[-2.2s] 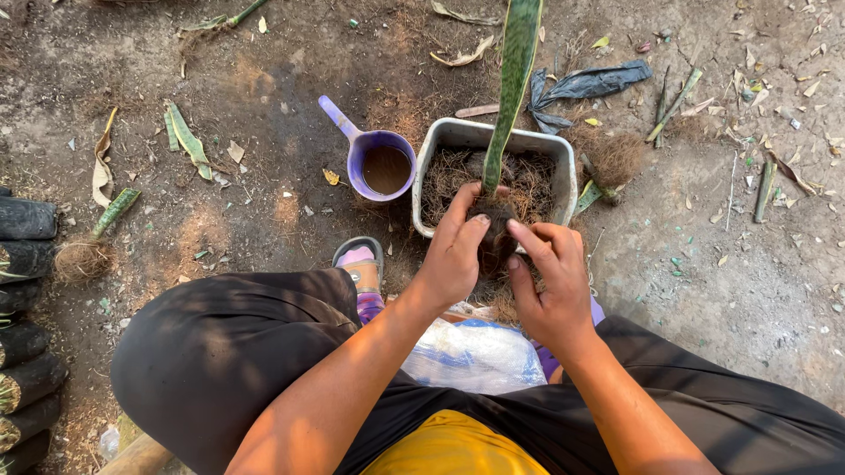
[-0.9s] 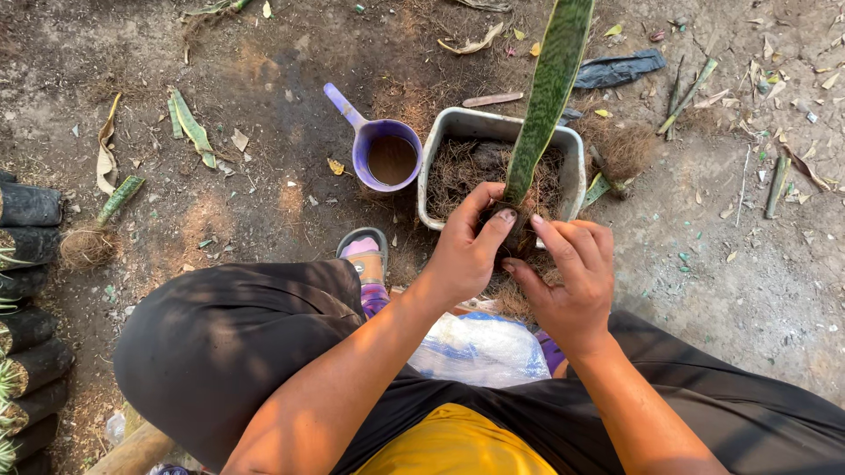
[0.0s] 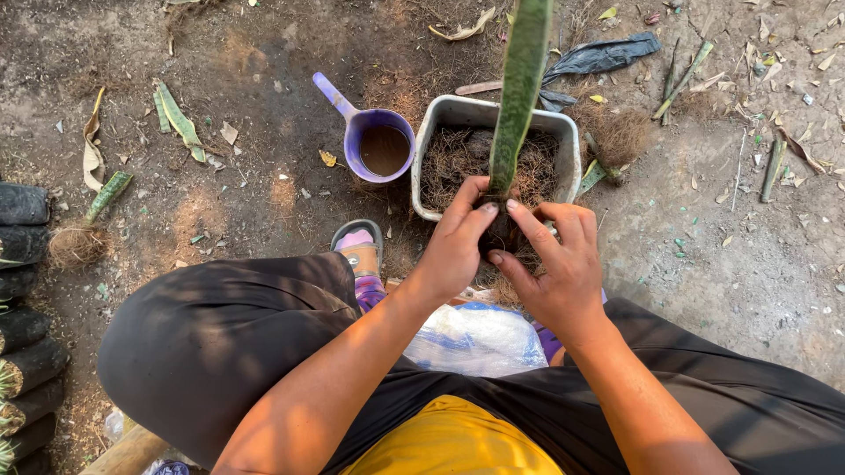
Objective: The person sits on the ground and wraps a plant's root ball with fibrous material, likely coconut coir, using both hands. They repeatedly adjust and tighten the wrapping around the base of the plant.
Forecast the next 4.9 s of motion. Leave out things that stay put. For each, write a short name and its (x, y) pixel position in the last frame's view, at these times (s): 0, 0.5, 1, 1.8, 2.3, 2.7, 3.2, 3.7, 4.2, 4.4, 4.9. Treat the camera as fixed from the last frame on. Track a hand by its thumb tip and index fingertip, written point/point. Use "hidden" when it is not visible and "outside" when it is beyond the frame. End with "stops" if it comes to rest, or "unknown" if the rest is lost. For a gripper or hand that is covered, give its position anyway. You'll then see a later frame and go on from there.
snake plant leaf with root ball: (499, 219) (521, 204) (530, 216) (497, 228) (493, 226) (478, 217) (499, 219) (507, 210) (510, 204) (506, 200) (505, 198)
left hand: (492, 207)/(508, 192) (513, 213)/(518, 172) (520, 229)/(531, 194) (481, 189)/(505, 192) (507, 203)/(507, 197) (498, 205)/(488, 190) (499, 209)/(508, 189) (522, 233)/(515, 178) (520, 235)/(505, 173) (512, 231)/(503, 175) (519, 235)/(497, 166)
right hand: (496, 257)/(512, 206) (521, 244)/(544, 197) (507, 260)/(546, 229) (478, 279)/(550, 205) (493, 264)/(539, 244) (489, 269)/(502, 247) (500, 270)/(521, 242) (527, 258)/(535, 232) (535, 243)/(578, 207) (535, 235)/(575, 203) (539, 225)/(577, 186)

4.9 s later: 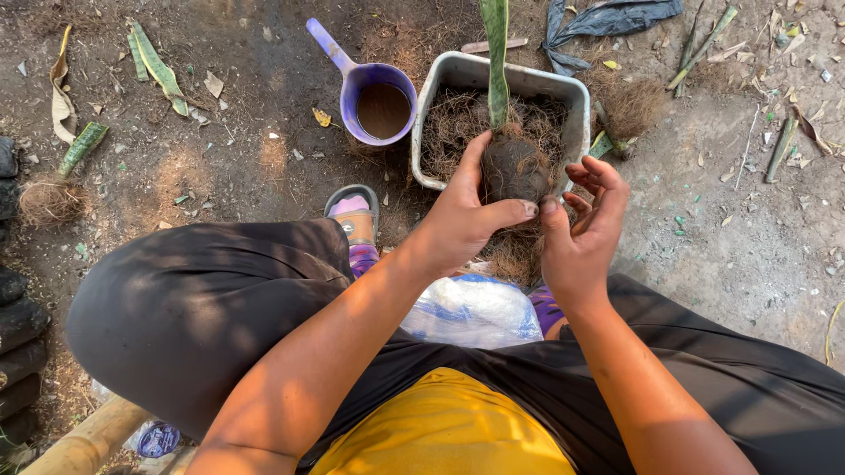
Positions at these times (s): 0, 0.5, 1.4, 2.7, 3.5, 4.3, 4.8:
snake plant leaf with root ball: (511, 168) (508, 174) (574, 229) (541, 234) (571, 199) (540, 224) (537, 231)
left hand: (525, 207)/(504, 132) (506, 183)/(509, 140) (580, 261)/(584, 199) (531, 214)/(517, 159) (576, 251)/(567, 198) (529, 250)/(492, 201) (537, 256)/(492, 216)
right hand: (545, 197)/(588, 157) (522, 210)/(566, 165) (641, 194)/(567, 155) (549, 200)/(537, 194) (563, 183)/(571, 152) (538, 195)/(557, 152) (524, 208)/(534, 183)

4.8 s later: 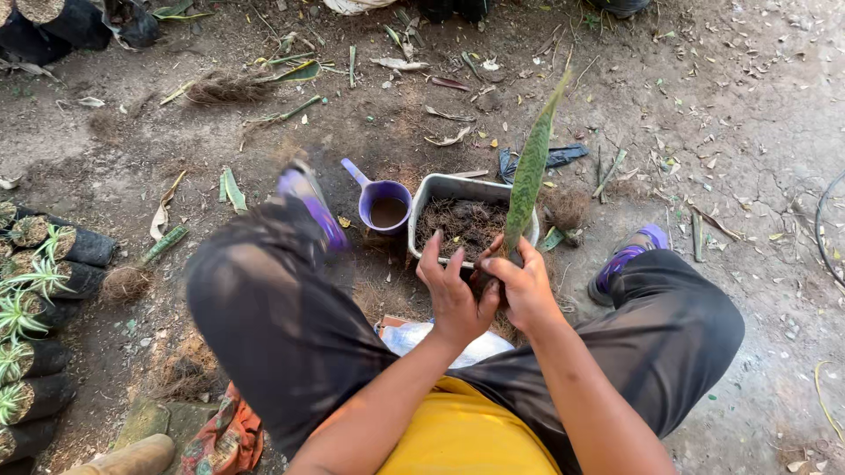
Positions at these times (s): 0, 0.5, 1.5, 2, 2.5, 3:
snake plant leaf with root ball: (498, 270) (527, 212) (513, 211) (515, 202) (516, 221) (503, 208)
left hand: (498, 285)/(459, 250) (515, 227)/(473, 145) (504, 231)/(471, 153) (510, 224)/(467, 151) (507, 244)/(465, 160) (488, 224)/(456, 161)
right hand: (488, 259)/(494, 243) (516, 206)/(522, 187) (507, 203)/(512, 192) (524, 191)/(510, 187) (507, 217)/(504, 208) (516, 194)/(502, 193)

